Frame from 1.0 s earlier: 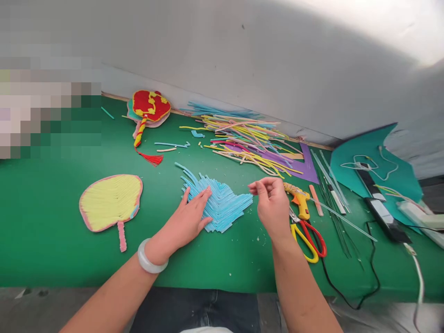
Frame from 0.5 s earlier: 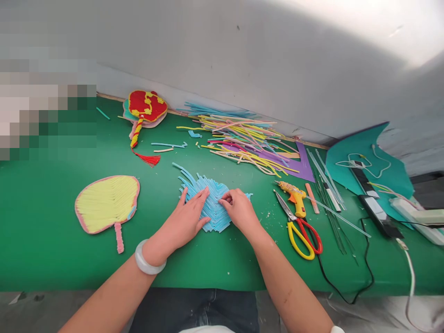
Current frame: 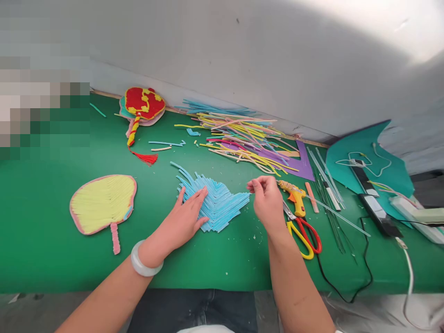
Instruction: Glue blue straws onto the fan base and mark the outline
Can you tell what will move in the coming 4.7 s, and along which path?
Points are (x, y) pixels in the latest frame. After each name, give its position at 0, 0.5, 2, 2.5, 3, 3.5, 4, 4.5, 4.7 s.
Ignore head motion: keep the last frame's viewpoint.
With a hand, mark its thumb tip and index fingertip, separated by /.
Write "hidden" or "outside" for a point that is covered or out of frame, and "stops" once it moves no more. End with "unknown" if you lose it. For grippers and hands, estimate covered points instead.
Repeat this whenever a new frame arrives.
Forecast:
left hand: (207, 216)/(211, 190) (208, 216)/(212, 189) (209, 216)/(213, 189) (209, 216)/(213, 190) (209, 216)/(212, 188) (209, 216)/(211, 188) (209, 216)/(212, 188) (212, 220)/(221, 204) (213, 222)/(220, 208)
right hand: (251, 181)/(251, 185) (245, 189)/(239, 190) (235, 190)/(235, 193) (220, 196)/(222, 200) (244, 186)/(242, 187) (318, 193)/(316, 196) (250, 190)/(247, 190) (239, 193)/(239, 199) (256, 185)/(256, 189)

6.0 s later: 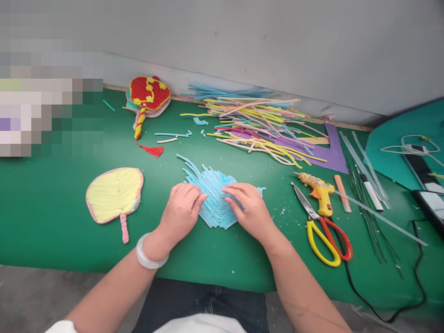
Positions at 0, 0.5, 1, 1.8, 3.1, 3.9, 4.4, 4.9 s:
sheet of glued blue straws: (216, 197) (216, 197) (216, 197) (216, 197) (226, 196) (215, 207) (210, 207) (209, 209)
yellow fan with pink handle: (114, 194) (114, 194) (114, 194) (114, 194) (170, 213) (207, 238) (206, 243) (206, 243)
short blue straw piece: (136, 204) (136, 204) (136, 204) (136, 204) (187, 228) hidden hidden hidden
left hand: (206, 196)/(206, 198) (213, 205)/(216, 185) (206, 228)/(211, 203) (224, 245)/(225, 212) (169, 253)/(169, 259) (207, 270)/(208, 269) (199, 267)/(204, 270) (199, 260)/(202, 263)
right hand: (228, 198)/(221, 189) (214, 209)/(212, 187) (224, 230)/(224, 200) (217, 237)/(216, 211) (235, 182)/(238, 177) (227, 189)/(226, 183) (219, 189)/(218, 184) (217, 191)/(216, 186)

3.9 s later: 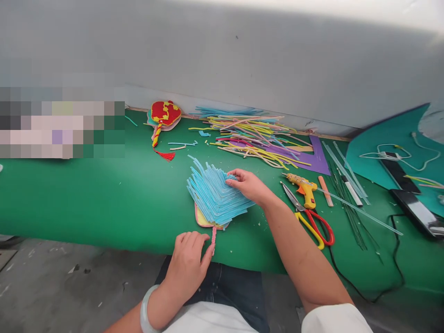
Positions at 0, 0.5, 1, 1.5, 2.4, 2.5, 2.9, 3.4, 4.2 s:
yellow fan with pink handle: (210, 220) (209, 221) (209, 221) (212, 223) (216, 245) (216, 246) (216, 247) (216, 249) (227, 223)
short blue straw piece: hidden hidden hidden hidden hidden hidden hidden (230, 224) (257, 215)
left hand: (210, 244)/(210, 244) (204, 239)/(208, 241) (203, 235)/(206, 237) (196, 233)/(201, 223) (216, 235)/(229, 222) (216, 235)/(230, 222) (217, 237)/(228, 225) (215, 238)/(228, 227) (212, 237)/(230, 227)
right hand: (225, 181)/(225, 178) (219, 183)/(219, 180) (218, 185)/(217, 182) (218, 186)/(216, 182) (227, 229)/(225, 229) (228, 229)/(226, 230) (231, 227)/(227, 230) (235, 225)/(231, 230) (263, 214)/(259, 218)

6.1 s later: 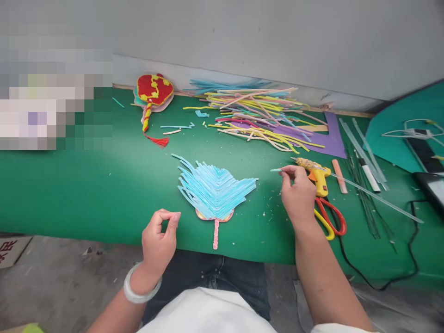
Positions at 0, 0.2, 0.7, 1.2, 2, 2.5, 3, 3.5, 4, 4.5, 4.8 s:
short blue straw piece: (277, 170) (255, 195) (255, 195) (253, 196) (202, 244) (204, 240) (206, 236) (203, 231) (201, 215) (201, 214) hidden
left hand: (175, 214)/(175, 220) (171, 208)/(170, 218) (173, 205)/(171, 225) (173, 202)/(169, 198) (206, 244)/(208, 248) (206, 240)/(208, 246) (201, 233)/(202, 240) (197, 229)/(198, 235) (197, 212)/(195, 217) (196, 210)/(193, 217) (190, 208)/(189, 213)
right hand: (284, 174)/(281, 171) (283, 176)/(277, 174) (291, 172)/(285, 176) (255, 197)/(258, 201) (216, 245)/(213, 249) (218, 241)/(215, 246) (216, 241)/(213, 239) (220, 235)/(217, 240) (229, 221)/(226, 221) stops

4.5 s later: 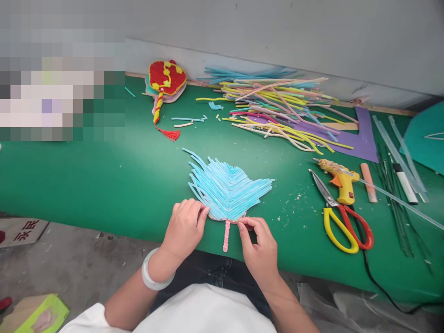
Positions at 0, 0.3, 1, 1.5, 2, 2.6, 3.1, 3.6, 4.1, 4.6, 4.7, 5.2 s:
short blue straw piece: (216, 217) hidden hidden hidden hidden (209, 213) (197, 201) hidden hidden hidden hidden hidden
longer blue straw: (187, 118) (187, 118) (187, 118) (187, 118) (187, 118) (187, 118) (187, 118) (187, 118) (189, 116) (249, 210) (243, 217) (190, 197)
left hand: (207, 209)/(204, 216) (201, 207)/(199, 211) (200, 212)/(202, 209) (207, 214)/(206, 211) (204, 211)/(205, 213) (204, 211)/(203, 213) (188, 197)/(186, 201) (200, 141)/(193, 146) (188, 109)/(183, 102) (235, 202)/(234, 205) (243, 218)/(239, 218) (185, 193)/(183, 191)
right hand: (242, 224)/(239, 224) (242, 225)/(238, 224) (244, 225)/(238, 226) (244, 225)/(238, 226) (244, 225)/(238, 226) (257, 227)/(248, 229) (305, 221)/(294, 222) (297, 221)/(286, 221) (298, 219)/(286, 220) (277, 224)/(274, 211) (264, 224)/(253, 215) (344, 191)/(332, 194)

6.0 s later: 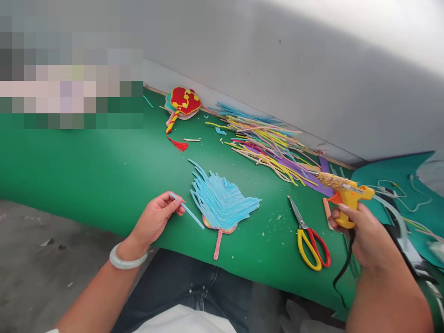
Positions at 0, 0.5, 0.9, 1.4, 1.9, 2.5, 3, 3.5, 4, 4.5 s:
yellow hot glue gun: (347, 191) (279, 217) (263, 230) (245, 251) (241, 250) (242, 251) (244, 255) (244, 258) (245, 260) (246, 263)
left hand: (184, 198)/(182, 204) (189, 205)/(187, 211) stops
right hand: (336, 202)/(336, 208) (258, 224)/(258, 223) (239, 237)/(238, 239) (228, 253)/(224, 243) (225, 250)/(222, 243) (225, 250)/(222, 246) (230, 255)/(227, 248) (234, 262)/(228, 248) (235, 266)/(229, 253) (235, 266)/(232, 258)

